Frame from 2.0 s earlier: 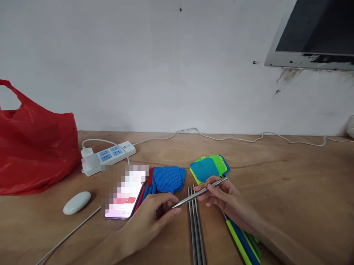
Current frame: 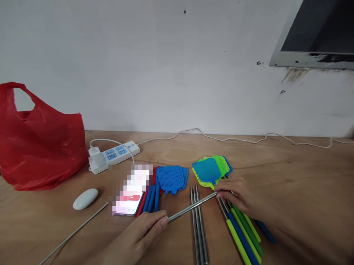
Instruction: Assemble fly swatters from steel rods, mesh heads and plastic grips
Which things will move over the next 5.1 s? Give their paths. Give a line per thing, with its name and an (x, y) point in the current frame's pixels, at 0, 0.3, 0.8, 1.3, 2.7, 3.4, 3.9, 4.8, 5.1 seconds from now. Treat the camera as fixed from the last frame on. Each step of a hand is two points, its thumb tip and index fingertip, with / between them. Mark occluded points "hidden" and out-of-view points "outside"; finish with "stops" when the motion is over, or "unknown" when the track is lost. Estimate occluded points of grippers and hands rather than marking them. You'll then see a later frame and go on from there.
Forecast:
steel rod: (194, 207) (198, 202) (199, 210) (216, 200) (200, 212) (200, 212) (200, 212) (204, 217) (204, 217)
left hand: (170, 220)/(166, 236) (172, 215)/(164, 230) (182, 220)/(176, 232) (178, 200)/(178, 186) (176, 208)/(183, 203) (177, 209)/(183, 208) (177, 208)/(182, 209) (175, 207)/(181, 208) (175, 207)/(182, 206)
right hand: (213, 192)/(217, 201) (222, 191)/(221, 195) (212, 207)/(211, 216) (222, 167)/(220, 174) (205, 192)/(200, 191) (199, 233)/(191, 182) (199, 233)/(191, 182) (216, 186)/(216, 183) (219, 191)/(215, 187)

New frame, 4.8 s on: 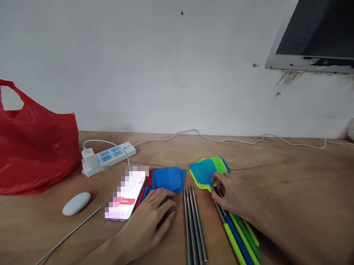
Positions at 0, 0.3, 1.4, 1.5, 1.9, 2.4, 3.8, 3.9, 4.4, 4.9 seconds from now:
blue mesh swatter head: (204, 172) (204, 172) (199, 170) (196, 168) (181, 193) (180, 198) (184, 182) (183, 184) (182, 183) (173, 180)
blue plastic grip: (239, 240) (239, 240) (273, 235) (270, 235) (266, 249) (264, 252) (254, 242) (254, 244) (253, 246) (246, 238)
steel rod: (223, 208) (223, 207) (230, 198) (230, 199) (228, 225) (227, 229) (229, 199) (227, 199) (224, 202) (232, 196)
left hand: (171, 211)/(177, 212) (171, 212)/(178, 210) (170, 212)/(179, 205) (169, 207)/(177, 193) (166, 194)/(166, 179) (169, 192)/(169, 182) (166, 202)/(175, 195) (165, 205)/(174, 205) (169, 209)/(182, 194) (167, 201)/(174, 198)
right hand: (214, 189)/(214, 186) (216, 194)/(213, 189) (213, 181)/(214, 180) (213, 181)/(214, 182) (202, 209)/(203, 213) (198, 213)/(211, 229) (207, 185)/(197, 189) (205, 187)/(196, 191) (202, 192)/(192, 190) (216, 174)/(209, 184)

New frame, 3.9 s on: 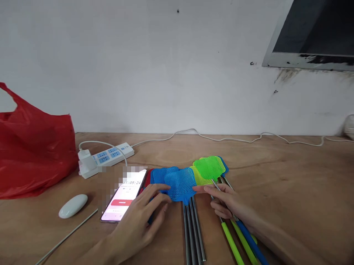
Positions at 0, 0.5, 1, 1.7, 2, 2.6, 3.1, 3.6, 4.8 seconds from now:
blue mesh swatter head: (180, 184) (180, 183) (171, 180) stops
blue plastic grip: (251, 242) (250, 245) (244, 236) (194, 212) (180, 206) (174, 216) (179, 217) (179, 218) (163, 220)
steel rod: (224, 198) (221, 201) (229, 195) (220, 187) (212, 192) (204, 197) (208, 195) (208, 195) (198, 203)
left hand: (163, 206)/(172, 205) (167, 209)/(180, 194) (165, 202)/(172, 198) (166, 207)/(176, 203) (170, 210)/(177, 211) (176, 221)/(170, 232) (180, 218)/(169, 241) (179, 215)/(170, 239) (168, 209)/(155, 242)
right hand: (203, 186)/(194, 191) (200, 192)/(190, 190) (214, 173)/(206, 183) (216, 170)/(212, 187) (211, 177)/(210, 193) (203, 193)/(197, 198) (210, 190)/(203, 196) (210, 190)/(204, 194) (207, 199)/(205, 199)

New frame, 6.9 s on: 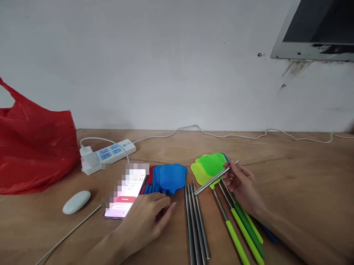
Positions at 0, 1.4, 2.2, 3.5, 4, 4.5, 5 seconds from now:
steel rod: (216, 177) (206, 218) (204, 218) (202, 215) stops
left hand: (172, 203)/(163, 221) (177, 214)/(172, 224) (177, 217)/(181, 223) (183, 230)/(188, 215) (181, 221)/(187, 210) (178, 213)/(182, 213) (178, 214)/(182, 214)
right hand: (230, 163)/(224, 168) (208, 186)/(204, 186) outside/(213, 233) (211, 220)/(204, 211) (211, 202)/(211, 202) (212, 193)/(221, 199) (223, 179)/(229, 183)

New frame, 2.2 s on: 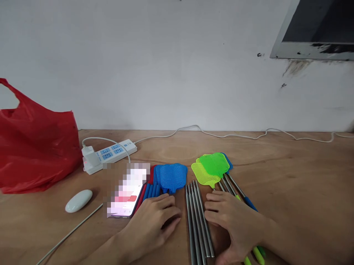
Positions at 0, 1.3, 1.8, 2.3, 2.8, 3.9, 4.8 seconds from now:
green mesh swatter head: (213, 164) (213, 164) (213, 164) (213, 164) (214, 164) (204, 158) (183, 197)
green plastic grip: (261, 251) (261, 251) (261, 251) (261, 251) (251, 229) (279, 224) (281, 256)
steel rod: (229, 187) hidden hidden hidden (229, 188) (233, 186) (230, 223)
left hand: (178, 216)/(182, 222) (184, 229)/(189, 214) (181, 220)/(188, 209) (179, 212)/(183, 212) (178, 213)/(183, 213) (176, 208)/(183, 205) (172, 189)/(176, 182)
right hand: outside/(214, 232) (211, 220)/(205, 210) (211, 202)/(211, 202) (213, 192)/(222, 198) (223, 179)/(229, 183) (219, 172)/(219, 179) (206, 215)/(219, 234)

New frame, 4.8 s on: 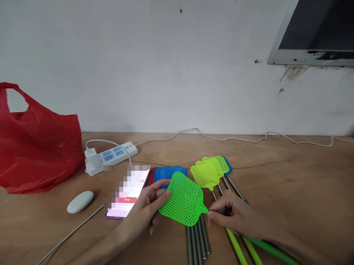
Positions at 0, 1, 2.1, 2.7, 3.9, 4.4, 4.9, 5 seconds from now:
green mesh swatter head: (182, 199) (182, 200) (168, 178) stops
green plastic grip: (271, 251) (262, 241) (257, 235) (208, 211) (185, 219) (187, 218) (164, 202) (156, 200)
steel rod: (228, 225) (232, 200) (238, 190) (227, 184) (210, 206) (209, 206) (213, 182) (210, 182)
left hand: (172, 191)/(175, 184) (173, 188)/(173, 186) (163, 182)/(164, 180) (173, 195)/(173, 204) (183, 225)/(178, 236) (187, 224)/(178, 239) (159, 208)/(161, 203) (157, 203)/(157, 200)
right hand: (205, 217)/(217, 236) (212, 184)/(205, 198) (223, 172)/(214, 182) (226, 169)/(224, 185) (212, 201)/(215, 211) (212, 202)/(215, 215) (230, 187)/(228, 192) (227, 186)/(226, 193)

